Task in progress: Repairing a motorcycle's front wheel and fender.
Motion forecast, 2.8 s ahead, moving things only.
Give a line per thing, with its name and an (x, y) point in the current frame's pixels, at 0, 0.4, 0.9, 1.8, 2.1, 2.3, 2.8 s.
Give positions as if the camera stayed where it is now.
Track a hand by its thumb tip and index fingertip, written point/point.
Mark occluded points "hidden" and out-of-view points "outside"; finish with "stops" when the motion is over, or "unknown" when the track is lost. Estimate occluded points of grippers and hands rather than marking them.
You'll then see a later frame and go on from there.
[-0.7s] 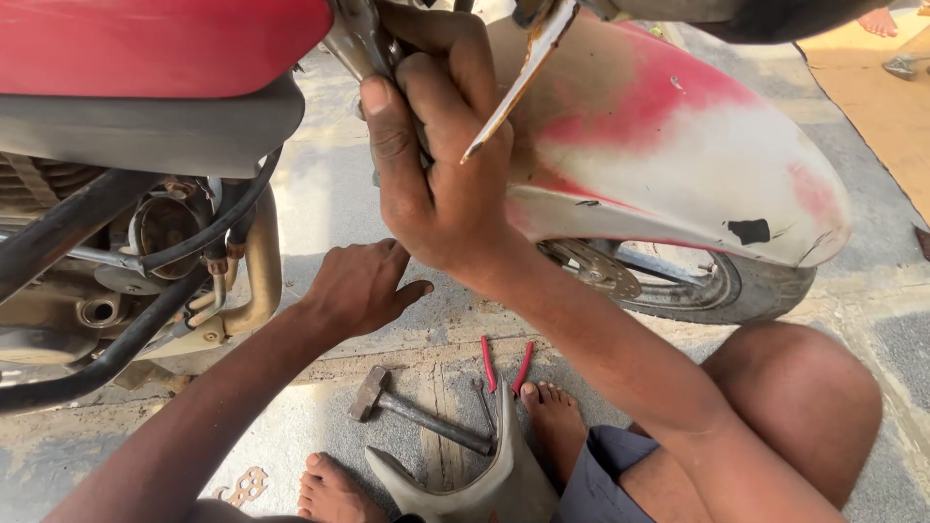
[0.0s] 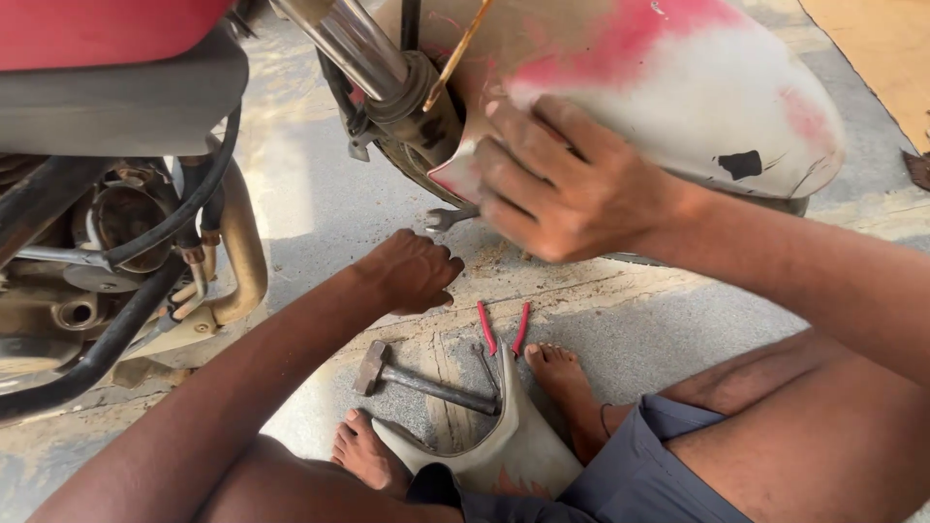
dark open-end spanner: (456, 216) (515, 245) hidden hidden hidden hidden hidden
long silver ring spanner: hidden hidden outside (297, 521) (300, 522) outside (272, 521)
left hand: (452, 302)/(432, 275) (448, 296)/(447, 257) (454, 317)/(416, 324) (285, 507)/outside (282, 512)/outside (278, 513)/outside (249, 514)/outside
right hand: (474, 167)/(508, 158) (536, 197)/(540, 179) (577, 315)/(571, 299) (555, 376)/(553, 352) (540, 362)/(537, 337) (528, 351)/(525, 325) (541, 350)/(540, 325)

